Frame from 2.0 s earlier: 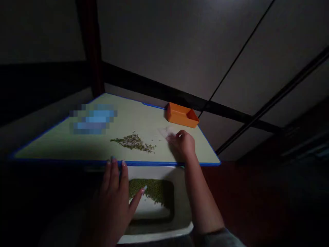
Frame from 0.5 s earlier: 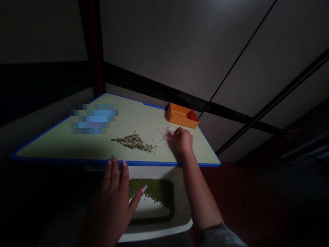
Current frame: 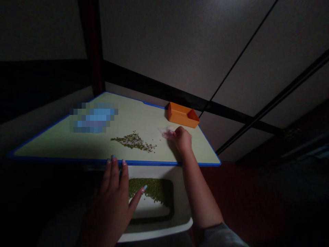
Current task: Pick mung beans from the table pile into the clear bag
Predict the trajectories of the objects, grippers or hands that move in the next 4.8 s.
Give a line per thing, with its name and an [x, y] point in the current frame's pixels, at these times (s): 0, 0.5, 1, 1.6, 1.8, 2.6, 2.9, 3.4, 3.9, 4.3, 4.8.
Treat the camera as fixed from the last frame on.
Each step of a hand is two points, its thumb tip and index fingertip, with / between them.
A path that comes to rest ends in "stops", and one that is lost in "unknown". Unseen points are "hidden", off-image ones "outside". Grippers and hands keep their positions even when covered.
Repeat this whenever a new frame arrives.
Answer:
clear pink plastic scraper: [168, 134] [156, 135] [151, 138] [151, 140] [150, 141] [156, 144] [156, 138] [149, 142] [157, 144] [166, 141] [165, 144]
right hand: [173, 132]/[175, 134] [160, 132]/[161, 133] [157, 134]/[155, 135] [156, 135]/[153, 135] [155, 136]/[152, 136] [161, 138]/[157, 140] [162, 135]/[160, 135] [155, 137]/[151, 137] [161, 139]/[158, 141] [171, 138]/[167, 139] [169, 139]/[167, 142]

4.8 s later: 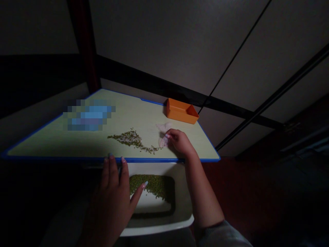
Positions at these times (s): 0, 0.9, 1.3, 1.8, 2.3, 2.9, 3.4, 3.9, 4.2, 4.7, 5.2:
clear pink plastic scraper: [163, 141] [164, 144] [164, 147] [163, 151] [163, 152] [163, 154] [162, 149] [158, 150] [158, 148] [157, 149] [155, 147]
right hand: [167, 136]/[166, 139] [167, 139]/[166, 141] [166, 142]/[166, 144] [164, 146]/[166, 147] [164, 149]/[165, 148] [162, 149]/[164, 148] [162, 143]/[164, 145] [160, 146]/[162, 146] [160, 144]/[163, 145] [159, 145]/[161, 145] [158, 143]/[160, 144]

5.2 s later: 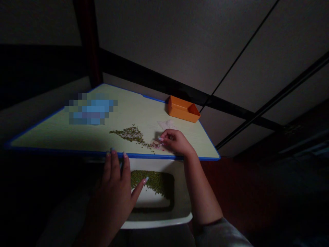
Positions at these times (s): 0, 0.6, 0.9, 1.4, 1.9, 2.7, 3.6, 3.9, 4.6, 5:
clear pink plastic scraper: [157, 144] [157, 146] [156, 146] [156, 146] [160, 142] [158, 146] [155, 143] [155, 144] [151, 145] [148, 144]
right hand: [160, 140]/[162, 141] [160, 142]/[162, 142] [159, 142]/[161, 143] [159, 141]/[161, 142] [163, 139]/[164, 140] [160, 141]/[162, 142] [158, 139]/[160, 141] [159, 139]/[160, 140] [155, 140]/[155, 141] [152, 139]/[153, 140]

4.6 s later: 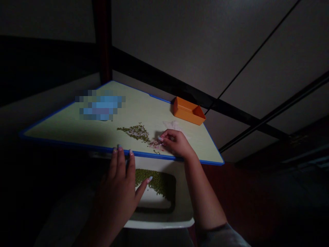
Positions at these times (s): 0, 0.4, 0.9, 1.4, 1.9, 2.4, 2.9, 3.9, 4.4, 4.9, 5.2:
clear pink plastic scraper: [156, 144] [153, 143] [153, 142] [152, 140] [150, 140] [148, 139] [146, 143] [156, 147] [159, 146] [159, 148] [167, 151]
left hand: [149, 177]/[132, 154] [147, 178]/[132, 154] [144, 178]/[129, 155] stops
right hand: [160, 139]/[161, 141] [158, 138]/[158, 140] [157, 137]/[158, 139] [157, 137]/[158, 138] [155, 136]/[157, 137] [153, 134]/[152, 136] [151, 136]/[151, 138] [160, 143]/[159, 144] [160, 140]/[163, 141] [161, 144]/[164, 144] [166, 146]/[168, 145]

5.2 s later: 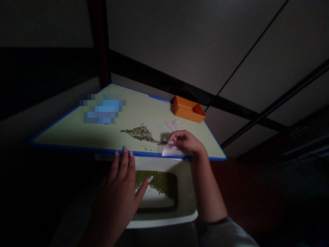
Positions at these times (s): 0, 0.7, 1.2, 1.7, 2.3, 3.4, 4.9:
clear pink plastic scraper: [170, 150] [171, 144] [170, 140] [169, 142] [166, 146] [147, 143] [149, 146]
right hand: [169, 144]/[171, 144] [171, 138]/[173, 140] [172, 135]/[174, 137] [171, 137]/[172, 138] [167, 142]/[169, 142] [150, 136]/[150, 137] [153, 140]/[152, 141]

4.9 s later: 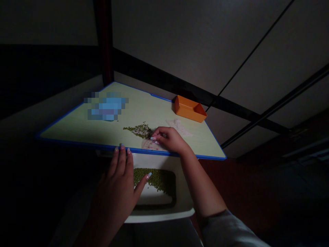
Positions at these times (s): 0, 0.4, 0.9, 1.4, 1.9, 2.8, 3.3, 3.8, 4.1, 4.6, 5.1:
clear pink plastic scraper: [150, 144] [150, 144] [171, 131] [169, 133] [163, 138] [164, 140] [171, 134] [172, 138] stops
left hand: [149, 175]/[130, 151] [148, 175]/[131, 151] [148, 175]/[131, 151] [151, 173]/[137, 150] stops
right hand: [154, 138]/[153, 139] [153, 137]/[154, 139] [173, 124]/[173, 126] [174, 130]/[174, 131] [167, 132]/[166, 134] [168, 134]/[168, 136] [175, 130]/[175, 132] [175, 134]/[176, 136] stops

